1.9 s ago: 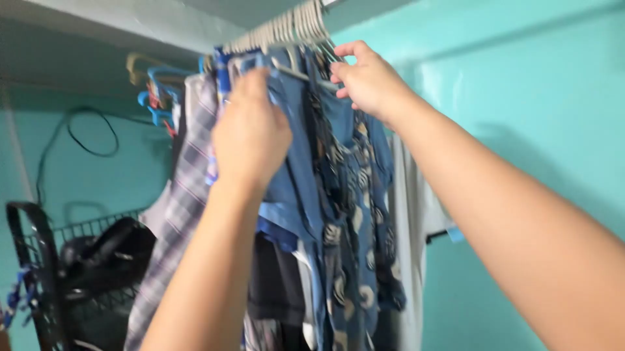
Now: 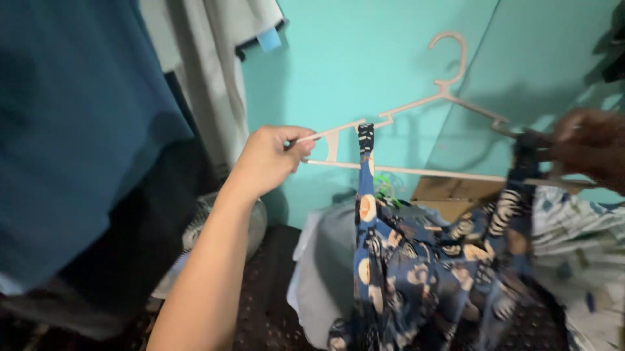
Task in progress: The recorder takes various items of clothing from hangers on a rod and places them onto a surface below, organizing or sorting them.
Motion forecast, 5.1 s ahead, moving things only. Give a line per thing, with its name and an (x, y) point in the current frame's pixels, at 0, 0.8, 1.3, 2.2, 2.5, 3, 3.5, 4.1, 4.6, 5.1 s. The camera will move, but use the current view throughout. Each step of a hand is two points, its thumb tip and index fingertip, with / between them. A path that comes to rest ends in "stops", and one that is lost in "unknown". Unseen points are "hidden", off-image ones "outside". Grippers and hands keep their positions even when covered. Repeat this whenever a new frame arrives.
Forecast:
blue patterned strap dress on hanger: (435, 273) (405, 284) hidden hidden hidden hidden hidden hidden hidden hidden
blue T-shirt on hanger: (78, 146) (78, 146) (78, 146) (143, 45) outside (210, 33) (410, 274) (400, 302) outside outside
left hand: (310, 145)/(314, 144) (342, 227)/(330, 194) outside outside outside outside (295, 199)/(299, 188) (367, 261)/(345, 224) (352, 245)/(343, 216) unknown

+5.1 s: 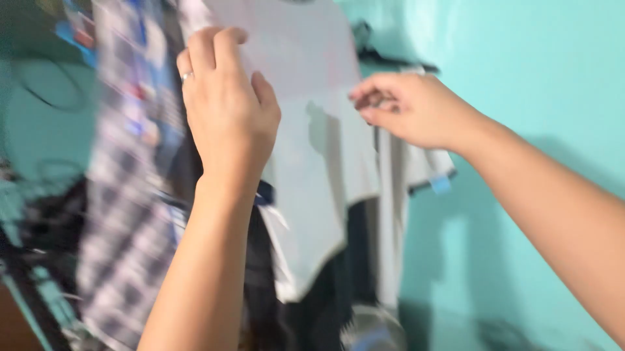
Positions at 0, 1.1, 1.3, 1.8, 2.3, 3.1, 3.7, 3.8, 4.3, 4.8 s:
pink and white jersey shirt on hanger: (303, 137) (348, 98) (394, 124) (544, 281) outside outside outside outside outside outside
left hand: (259, 87)/(252, 48) (294, 65)/(269, 23) (308, 83)/(286, 44) (390, 137)/(360, 98) (501, 292)/(495, 289) outside outside outside outside outside
right hand: (367, 115)/(356, 99) outside outside unknown

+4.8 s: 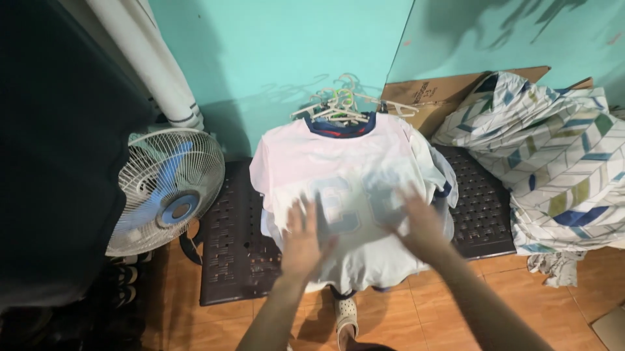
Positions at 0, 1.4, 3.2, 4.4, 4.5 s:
black T-shirt on hanger: (54, 166) hidden (373, 212) (335, 232) (338, 221)

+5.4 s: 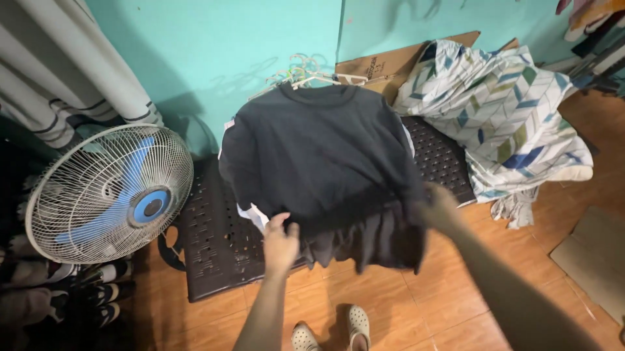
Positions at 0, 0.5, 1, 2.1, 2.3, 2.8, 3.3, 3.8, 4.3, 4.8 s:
black T-shirt on hanger: (320, 171) (252, 189) stops
blue patterned shorts on hanger: hidden hidden hidden hidden hidden hidden (345, 141) (353, 186) (323, 190) (323, 190)
left hand: (294, 223)/(287, 213) (310, 226)/(288, 198) (222, 157)/(156, 107) unknown
right hand: (416, 204)/(424, 184) (360, 203)/(356, 174) (291, 118)/(272, 57) unknown

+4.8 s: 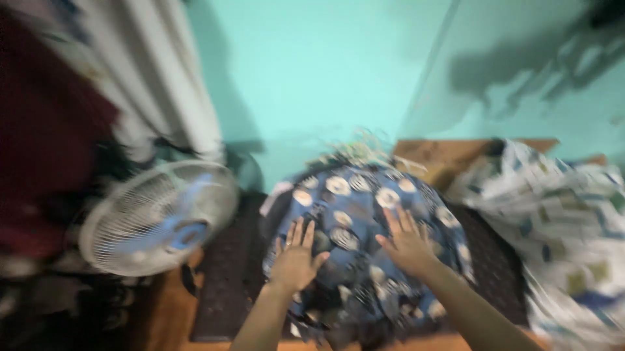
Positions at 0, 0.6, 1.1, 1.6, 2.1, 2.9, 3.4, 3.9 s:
maroon strap top on hanger: (44, 137) (44, 137) (44, 137) outside (29, 135) (427, 323) (384, 297) (385, 293)

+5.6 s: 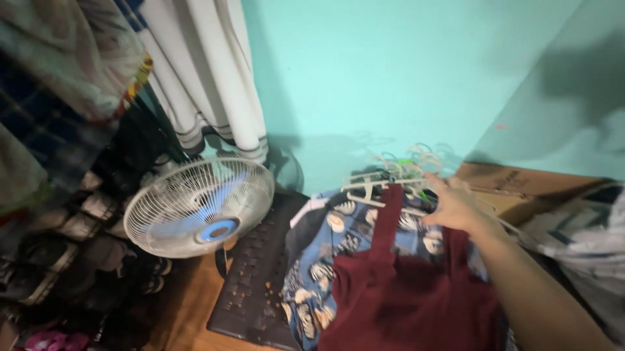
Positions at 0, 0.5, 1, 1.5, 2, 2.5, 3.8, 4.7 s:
maroon strap top on hanger: (410, 302) (364, 285) stops
pastel leaf-print shorts on hanger: (78, 54) (78, 54) (78, 54) (78, 54) outside outside outside (384, 274)
right hand: (426, 225)/(427, 174) (422, 217)/(417, 172) (380, 216)/(380, 179) unknown

